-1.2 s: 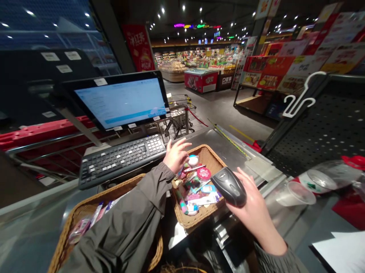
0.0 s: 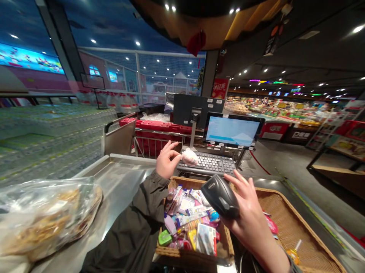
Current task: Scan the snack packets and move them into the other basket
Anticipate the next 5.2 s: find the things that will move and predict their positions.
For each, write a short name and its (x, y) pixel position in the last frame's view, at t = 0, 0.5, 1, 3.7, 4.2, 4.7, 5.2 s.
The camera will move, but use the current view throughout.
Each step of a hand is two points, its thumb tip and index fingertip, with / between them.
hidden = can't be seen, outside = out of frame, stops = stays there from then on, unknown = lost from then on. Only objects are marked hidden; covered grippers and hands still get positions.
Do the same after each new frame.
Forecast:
black handheld barcode scanner: (220, 196) (222, 198) (225, 202) (329, 252) (336, 257) (351, 267) (297, 215)
round white and blue wrapped lollipop: (190, 157) (189, 159) (192, 164) hidden hidden hidden hidden
long white snack packet with dark blue ends: (297, 237) (297, 237) (297, 237) (297, 237) (299, 236) (302, 235) (254, 173)
left hand: (180, 155)/(180, 158) (179, 157)/(180, 160) (183, 162)/(183, 165) unknown
right hand: (224, 207)/(218, 185) (225, 210)/(219, 188) (230, 213)/(223, 192) (325, 263)/(332, 245) (331, 268)/(336, 250) outside/(352, 257) (292, 226)/(294, 209)

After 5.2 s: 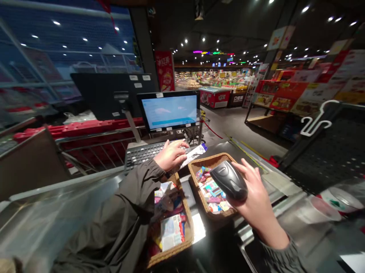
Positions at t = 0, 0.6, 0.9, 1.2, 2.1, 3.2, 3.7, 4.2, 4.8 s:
black handheld barcode scanner: (229, 180) (157, 195) (155, 201) (160, 207) (167, 209) (249, 186) (247, 183) (248, 182) (224, 183)
long white snack packet with dark blue ends: (194, 155) (91, 199) (76, 209) (83, 210) (107, 234) (89, 258) outside stops
left hand: (186, 157)/(184, 162) (120, 180)/(119, 185) (112, 185)/(111, 191) (115, 187)/(112, 194) (120, 232)/(114, 243) (218, 196)/(220, 194) unknown
right hand: (227, 192)/(227, 176) (166, 206)/(155, 190) (162, 214)/(150, 194) (167, 218)/(154, 200) (173, 221)/(164, 205) (248, 196)/(248, 182) (246, 192)/(247, 179) (246, 191)/(248, 177) (220, 192)/(221, 175)

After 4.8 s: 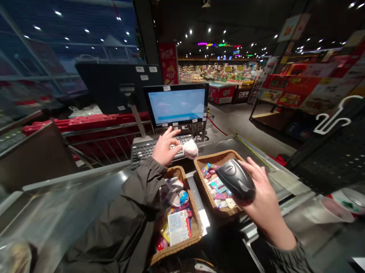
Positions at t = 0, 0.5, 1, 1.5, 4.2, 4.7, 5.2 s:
black handheld barcode scanner: (236, 180) (177, 199) (171, 206) (179, 203) (266, 182) (270, 185) (268, 187)
round white and pink wrapped lollipop: (190, 149) (133, 167) (126, 171) (135, 189) hidden hidden hidden
left hand: (182, 146)/(181, 150) (119, 165)/(120, 171) (110, 170)/(112, 174) (125, 187)/(124, 192) unknown
right hand: (231, 190)/(233, 173) (184, 209)/(173, 191) (180, 215)/(165, 195) (185, 216)/(175, 199) (263, 191)/(265, 178) (266, 193)/(269, 179) (265, 196)/(268, 181)

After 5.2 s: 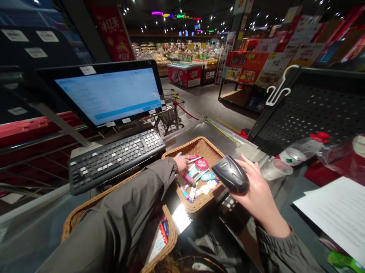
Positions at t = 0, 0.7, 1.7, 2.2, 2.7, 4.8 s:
black handheld barcode scanner: (231, 174) (182, 198) (112, 247) (123, 233) (139, 224) (233, 171)
pink candy tube with green cap: (189, 179) (7, 247) outside (37, 253) (102, 215) (111, 204)
left hand: (188, 173)/(190, 168) (79, 195)/(79, 189) outside (36, 254)/(43, 246) (97, 218)/(100, 210) (205, 162)/(206, 163)
right hand: (229, 185)/(230, 169) (187, 210)/(176, 190) (125, 258)/(98, 246) (135, 247)/(117, 233) (148, 238)/(135, 222) (232, 182)/(232, 168)

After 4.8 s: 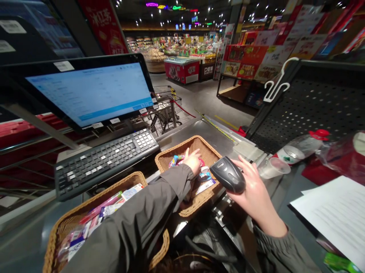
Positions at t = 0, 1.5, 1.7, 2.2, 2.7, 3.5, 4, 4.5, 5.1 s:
black handheld barcode scanner: (228, 174) outside outside outside (165, 211) (228, 182) (231, 176) (231, 179) (190, 209)
small pale pink candy packet: (194, 165) outside (15, 252) (61, 260) hidden hidden hidden hidden hidden
left hand: (200, 163)/(202, 163) outside outside outside (72, 259)/(80, 245) (195, 181)/(191, 171) (197, 182)/(196, 175) unknown
right hand: (226, 186)/(226, 171) outside outside outside/(104, 270) (168, 226)/(161, 204) (228, 192)/(227, 179) (230, 186)/(230, 171) (229, 189)/(230, 174) (188, 221)/(184, 196)

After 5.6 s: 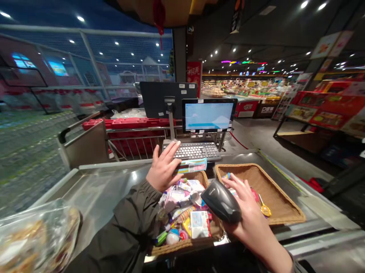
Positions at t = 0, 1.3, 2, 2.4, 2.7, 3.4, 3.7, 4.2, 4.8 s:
black handheld barcode scanner: (221, 201) (212, 203) (283, 197) (310, 211) (317, 212) (316, 209) (319, 212) (307, 206) (249, 189)
flat teal snack packet: (193, 165) (176, 195) (179, 192) (182, 190) (183, 189) (183, 189) (183, 189) hidden hidden
small bright blue candy pack: (253, 208) (253, 208) (253, 208) (253, 208) (253, 208) (253, 208) (256, 212) (265, 181) (213, 158)
left hand: (183, 173)/(180, 165) (170, 202)/(167, 198) (210, 197)/(211, 184) (247, 201)/(248, 189) (246, 208)/(255, 204) (251, 206)/(256, 204) (252, 206)/(255, 203) (260, 176)/(259, 175) (204, 157)/(204, 157)
right hand: (226, 213)/(218, 192) (215, 217)/(209, 197) (277, 207)/(282, 192) (307, 220)/(308, 209) (314, 221)/(316, 206) (314, 218)/(316, 203) (316, 220)/(319, 205) (303, 214)/(307, 197) (250, 199)/(246, 181)

